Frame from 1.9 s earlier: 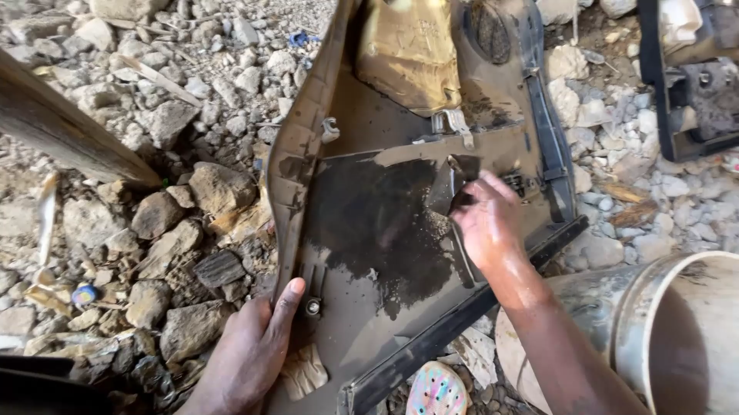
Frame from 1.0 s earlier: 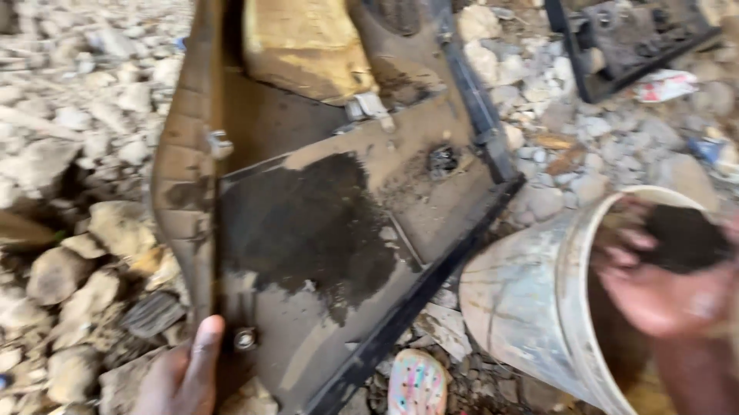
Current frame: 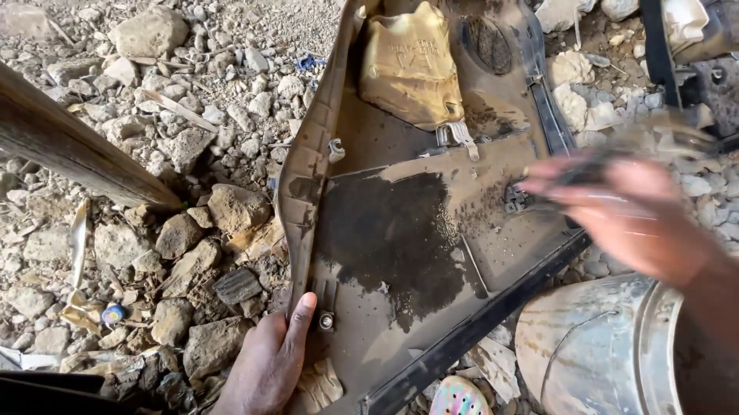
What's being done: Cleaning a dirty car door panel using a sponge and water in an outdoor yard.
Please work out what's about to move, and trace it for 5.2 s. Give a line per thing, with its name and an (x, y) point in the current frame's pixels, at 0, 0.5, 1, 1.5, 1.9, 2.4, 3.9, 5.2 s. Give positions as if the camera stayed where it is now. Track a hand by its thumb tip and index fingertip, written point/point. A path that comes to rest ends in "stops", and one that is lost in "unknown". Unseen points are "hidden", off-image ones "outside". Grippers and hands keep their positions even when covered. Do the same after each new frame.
dark flat scouring sponge: (581, 173) (428, 161) (401, 168) (391, 181) (400, 184) (402, 174) (347, 217) (338, 255)
left hand: (313, 293)/(290, 347) (321, 296)/(299, 346) (321, 302)/(297, 357) (322, 303)/(301, 355) (321, 304)/(301, 357) (319, 301)/(298, 362) (260, 295)/(294, 275) (269, 292)/(293, 287)
right hand: (578, 213)/(556, 174) (433, 153)/(414, 158) (406, 164)/(397, 153) (397, 170)/(384, 171) (413, 170)/(402, 172) (418, 162)/(403, 165) (335, 205)/(349, 196) (326, 241)/(339, 230)

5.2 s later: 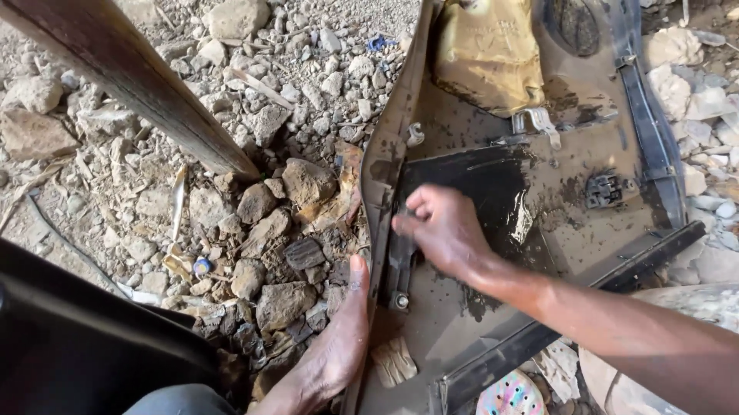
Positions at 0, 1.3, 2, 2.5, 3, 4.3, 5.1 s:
dark flat scouring sponge: (405, 231) (411, 179) hidden hidden hidden (380, 279) (363, 295)
dusty car door panel with yellow pad: (502, 175) (504, 172) (506, 172) (509, 174) (513, 163) (503, 160) (502, 146)
left hand: (349, 255)/(362, 256) (388, 245)/(399, 258) (391, 288)/(383, 301) (392, 292)/(380, 299) (327, 257)/(380, 286) (357, 272)/(384, 280) (298, 287)/(359, 275)
right hand: (395, 215)/(407, 206) (403, 186)/(406, 164) (480, 152)/(474, 147) (416, 185)/(421, 153) (415, 250)/(401, 207) (372, 332)/(363, 306) (356, 328)/(353, 287)

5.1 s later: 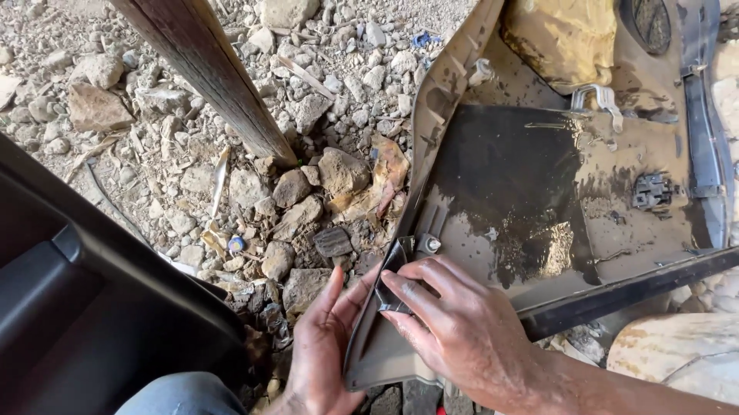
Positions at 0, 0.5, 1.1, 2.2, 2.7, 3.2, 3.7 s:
dark flat scouring sponge: (398, 282) (373, 299) (382, 274) hidden (439, 201) (433, 206) (433, 195)
dusty car door panel with yellow pad: (557, 144) (529, 147) (532, 145) (542, 141) (536, 142) stops
left hand: (334, 268)/(393, 264) (318, 252)/(391, 270) (322, 248)/(391, 275) (339, 249)/(400, 267) (345, 247)/(399, 269) (363, 259)/(406, 276) (373, 267)/(406, 279)
right hand: (389, 314)/(389, 273) (362, 361)/(362, 314) (375, 336)/(367, 292) (388, 242)/(380, 230) (435, 202)/(433, 166) (429, 191)/(429, 162) (431, 163)/(438, 147)

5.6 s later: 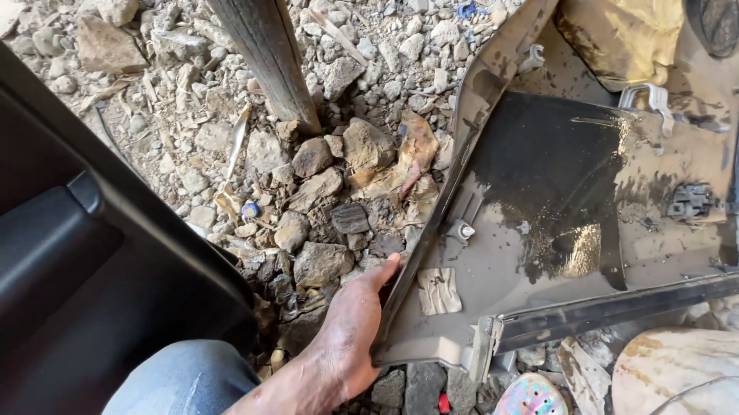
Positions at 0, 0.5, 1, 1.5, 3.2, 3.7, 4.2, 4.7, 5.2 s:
dark flat scouring sponge: hidden hidden hidden hidden (404, 280) (435, 272) (423, 261) (411, 280) (399, 297)
dusty car door panel with yellow pad: (600, 141) (599, 147) (585, 151) (501, 175) (471, 195) (497, 177) (480, 172) (568, 152) (590, 155)
left hand: (380, 232)/(409, 248) (364, 245)/(415, 258) (367, 236)/(413, 262) (371, 239)/(408, 271) (397, 266)/(415, 264) (377, 256)/(403, 257) (329, 256)/(360, 259) (395, 258)/(422, 268) (342, 229)/(426, 272)
right hand: (688, 295)/(659, 272) (402, 306)/(402, 305) (395, 328)/(401, 319) (420, 315)/(406, 315) (323, 396)/outside (242, 381)/(250, 265) (265, 354)/(264, 287) (370, 327)/(368, 242) (411, 314)/(393, 267)

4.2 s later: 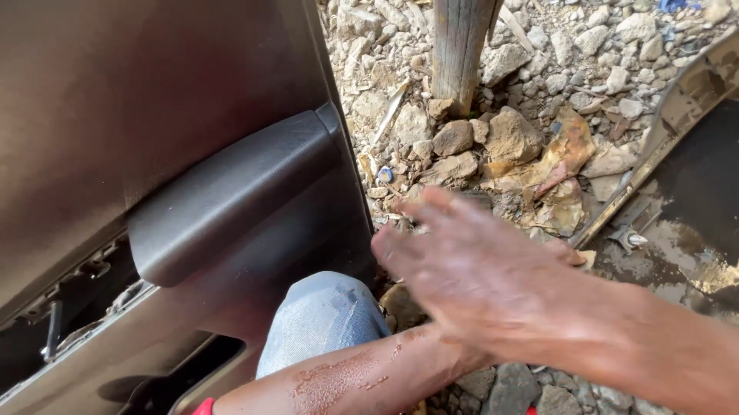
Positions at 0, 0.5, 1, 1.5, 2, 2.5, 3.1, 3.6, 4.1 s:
dark flat scouring sponge: (584, 261) (560, 276) (539, 290) (589, 310) (544, 340) (541, 362) (537, 362) (576, 327) (542, 337)
dusty car door panel with yellow pad: (693, 184) outside outside outside outside outside outside outside outside
left hand: (488, 229)/(507, 243) (549, 250)/(574, 269) (503, 209)/(578, 273) (513, 217)/(565, 281) (511, 217)/(565, 279) (514, 219)/(560, 274) (511, 216)/(564, 282) (502, 214)/(572, 282) (510, 216)/(562, 281)
right hand: (404, 296)/(405, 244) (533, 298)/(550, 222) (544, 311)/(543, 259) (581, 291)/(607, 259) (527, 321)/(529, 306) (523, 345)/(513, 325) (519, 327)/(515, 319) (551, 348)/(547, 281) (551, 341)/(517, 320)

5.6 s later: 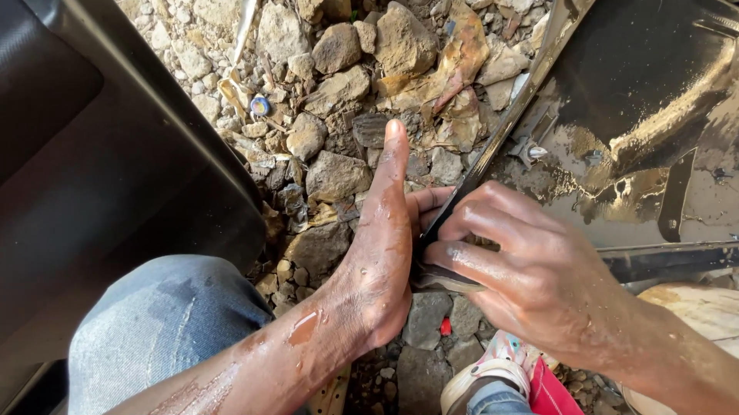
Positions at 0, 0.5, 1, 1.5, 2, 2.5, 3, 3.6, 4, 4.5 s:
dark flat scouring sponge: (450, 272) (451, 278) (458, 265) (452, 273) (466, 258) (468, 245) (463, 250) (465, 234) (472, 218) (500, 209)
dusty car door panel with yellow pad: (647, 98) (652, 99) (642, 100) (642, 101) (648, 99) (670, 81) (706, 85) (703, 93) (719, 99) outside
left hand: (391, 132)/(462, 204) (392, 134)/(463, 203) (398, 134)/(469, 203) (397, 134)/(469, 204) (395, 133)/(460, 200) (400, 133)/(462, 203) (401, 137)/(466, 206) (408, 138)/(473, 206) (412, 136)/(488, 198) (465, 88)/(487, 187)
right hand: (445, 260)/(438, 256) (449, 249)/(430, 262) (464, 267)/(452, 256) (452, 264)/(444, 264) (467, 264)/(449, 245) (463, 282)/(455, 271) (429, 358)/(452, 244) (427, 339)/(457, 249) (424, 309)/(466, 207) (472, 228)/(499, 180)

